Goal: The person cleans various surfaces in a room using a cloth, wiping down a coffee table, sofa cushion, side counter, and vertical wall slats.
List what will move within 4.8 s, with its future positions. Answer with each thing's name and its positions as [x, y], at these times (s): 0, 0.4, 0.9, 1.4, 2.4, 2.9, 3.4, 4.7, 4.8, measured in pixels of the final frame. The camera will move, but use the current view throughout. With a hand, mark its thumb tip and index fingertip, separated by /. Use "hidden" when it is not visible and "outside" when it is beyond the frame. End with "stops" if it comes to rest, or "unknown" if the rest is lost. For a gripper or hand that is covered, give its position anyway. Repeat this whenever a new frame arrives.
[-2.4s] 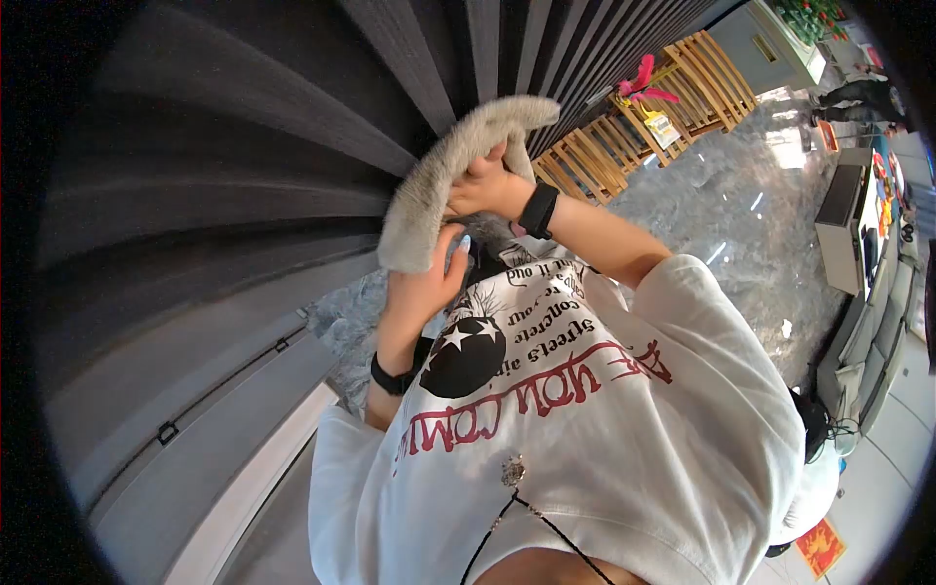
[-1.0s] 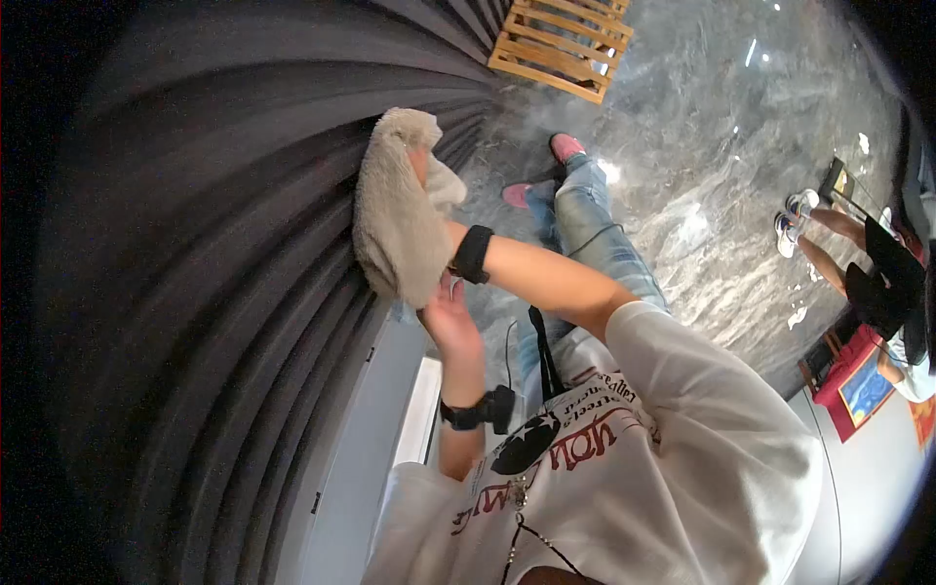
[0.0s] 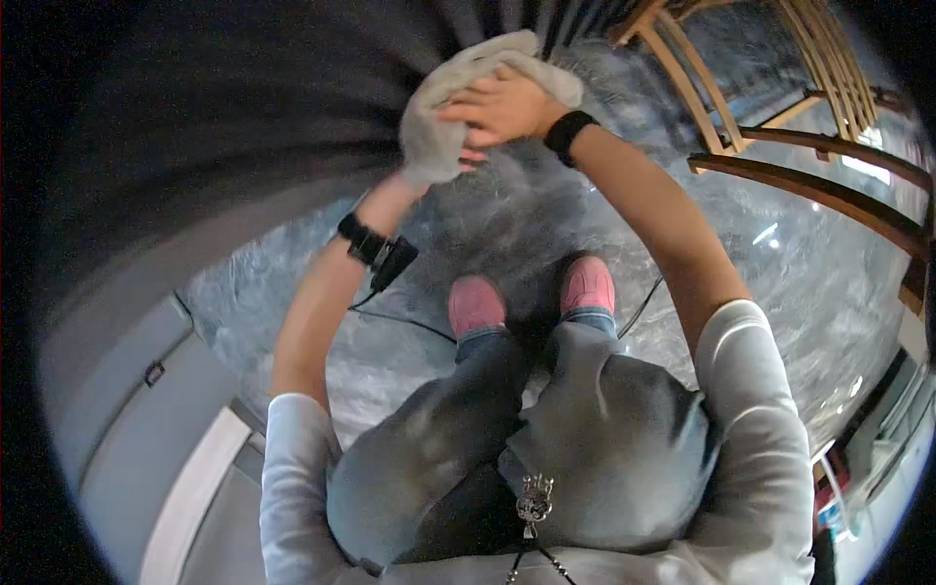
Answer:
gray-beige cleaning cloth: [465, 80] [459, 116] [456, 133] [469, 124] [486, 117] [463, 115] [478, 136] [495, 123] [497, 121]
left hand: [455, 117]/[473, 111] [444, 147]/[465, 143] [383, 186]/[414, 163] [403, 172]/[426, 157] [426, 161]/[431, 151] [404, 173]/[405, 155] [471, 192]/[456, 162] [483, 171]/[474, 150] [502, 173]/[495, 150]
right hand: [463, 131]/[432, 112] [481, 161]/[452, 141] [442, 195]/[464, 173] [436, 188]/[461, 173] [421, 154]/[439, 163] [419, 147]/[431, 169] [478, 177]/[487, 186] [512, 138]/[503, 161] [528, 146]/[514, 160]

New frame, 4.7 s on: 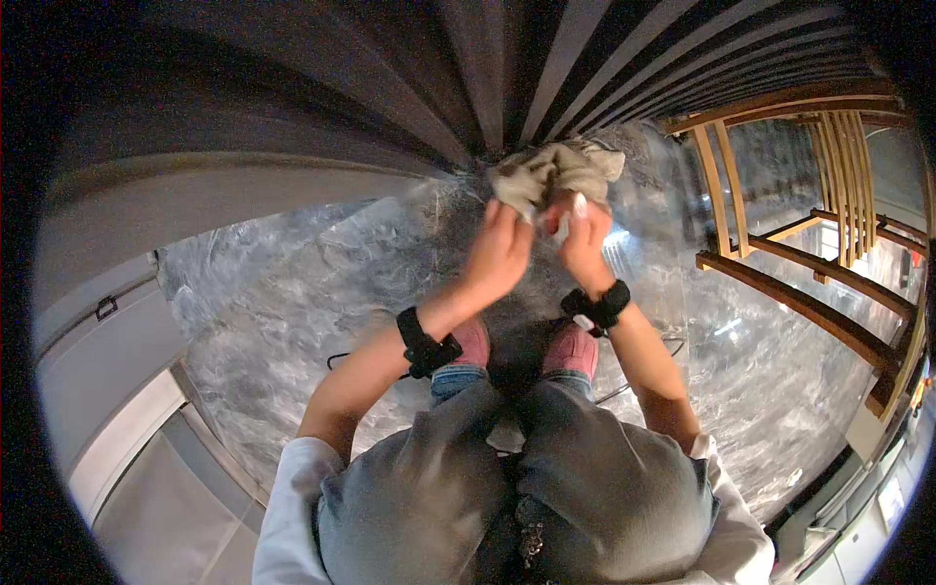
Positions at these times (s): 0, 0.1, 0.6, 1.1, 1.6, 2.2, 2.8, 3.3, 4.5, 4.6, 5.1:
gray-beige cleaning cloth: [556, 173] [565, 173] [585, 145] [585, 150] [616, 141] [599, 137] [618, 166] [616, 129] [610, 139] [613, 137] [611, 148]
left hand: [526, 217]/[522, 192] [551, 226]/[552, 200] [538, 165]/[537, 162] [535, 165]/[537, 168] [585, 178]/[570, 147] [567, 151]/[571, 150] [622, 223]/[625, 201] [593, 144]/[587, 131] [643, 152]/[638, 138] [631, 140]/[627, 124] [601, 146]/[598, 147]
right hand: [573, 194]/[551, 213] [593, 210]/[566, 217] [570, 141]/[554, 169] [566, 148]/[553, 174] [644, 165]/[611, 187] [654, 131]/[613, 145] [711, 207]/[672, 216] [661, 129]/[626, 145] [723, 152]/[678, 160] [701, 131]/[661, 142] [671, 145]/[641, 152]

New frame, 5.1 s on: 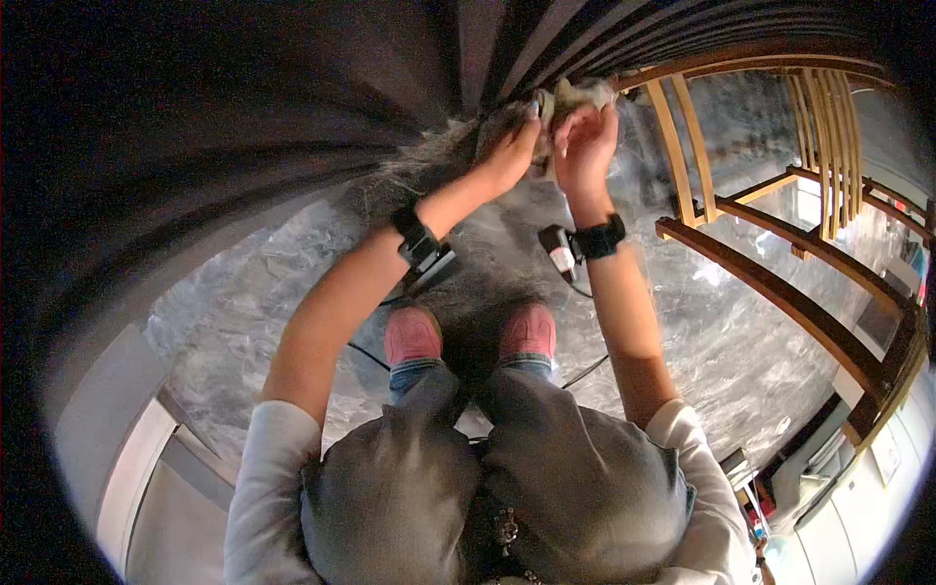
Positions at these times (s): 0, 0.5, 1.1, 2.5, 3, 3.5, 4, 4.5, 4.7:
gray-beige cleaning cloth: [547, 114] [526, 219] [512, 276] [533, 277] [473, 236] [363, 205] [356, 217] [370, 201] [385, 199]
left hand: [535, 113]/[536, 112] [436, 181]/[441, 169] [426, 208]/[478, 223] [504, 385]/[524, 341] [430, 220]/[428, 226] [338, 231]/[287, 228] [338, 248]/[282, 245] [350, 224]/[319, 198] [367, 214]/[342, 191]
right hand: [617, 105]/[582, 116] [744, 344]/[653, 340] [761, 426]/[674, 440] [555, 225]/[504, 203] [502, 196]/[517, 222] [390, 167]/[427, 159] [386, 190]/[421, 174] [380, 165]/[413, 170] [387, 161]/[418, 166]

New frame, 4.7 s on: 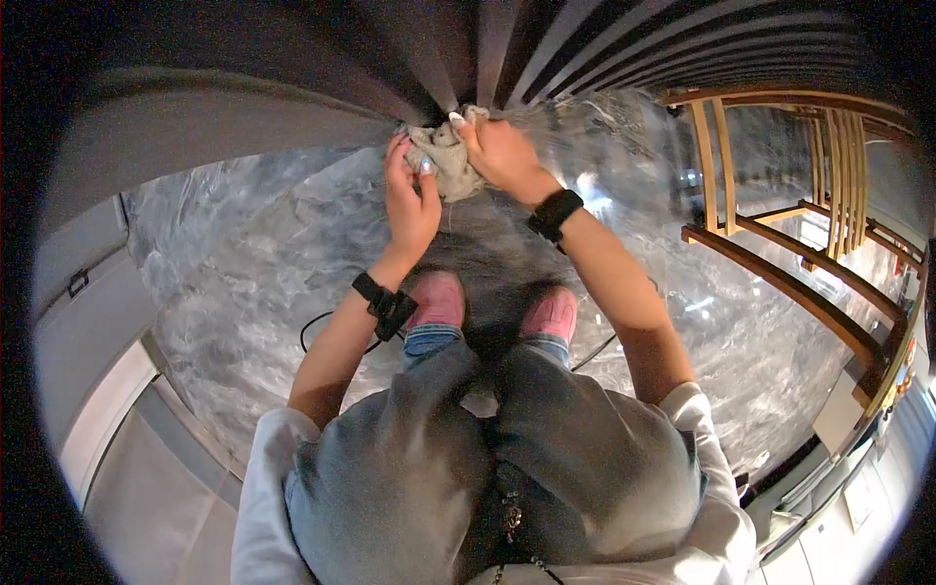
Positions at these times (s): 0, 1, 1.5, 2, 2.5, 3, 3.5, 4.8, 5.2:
gray-beige cleaning cloth: [446, 155] [453, 156] [442, 146] [449, 147] [478, 144] [467, 149] [475, 156] [581, 146] [596, 87]
left hand: [427, 165]/[407, 138] [438, 174]/[417, 143] [445, 176]/[410, 140] [453, 180]/[424, 143] [518, 203]/[503, 138] [521, 147]/[500, 112] [540, 191]/[517, 145] [608, 247]/[614, 166] [622, 149]/[608, 72]
right hand: [458, 119]/[480, 134] [479, 119]/[477, 152] [468, 121]/[464, 156] [472, 128]/[465, 158] [589, 150]/[543, 177] [556, 99]/[524, 125] [586, 125]/[546, 153] [711, 236]/[652, 234] [707, 114]/[641, 119]

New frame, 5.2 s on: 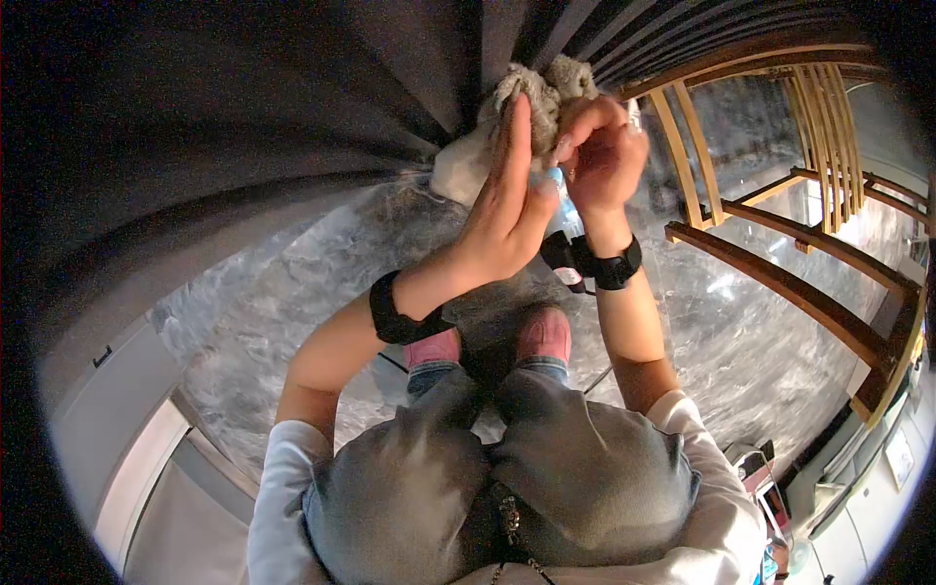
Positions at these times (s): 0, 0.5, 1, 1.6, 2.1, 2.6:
gray-beige cleaning cloth: [509, 120] [513, 146] [618, 41] [587, 114] [674, 44] [605, 79]
left hand: [550, 180]/[520, 99] [554, 204]/[529, 141] [657, 206]/[615, 56] [588, 211]/[577, 132] [696, 212]/[693, 70] [617, 172]/[600, 93]
right hand: [637, 117]/[569, 139] [598, 136]/[557, 161] [771, 134]/[681, 131] [677, 160]/[617, 170] [770, 111]/[705, 107] [660, 90]/[616, 105]

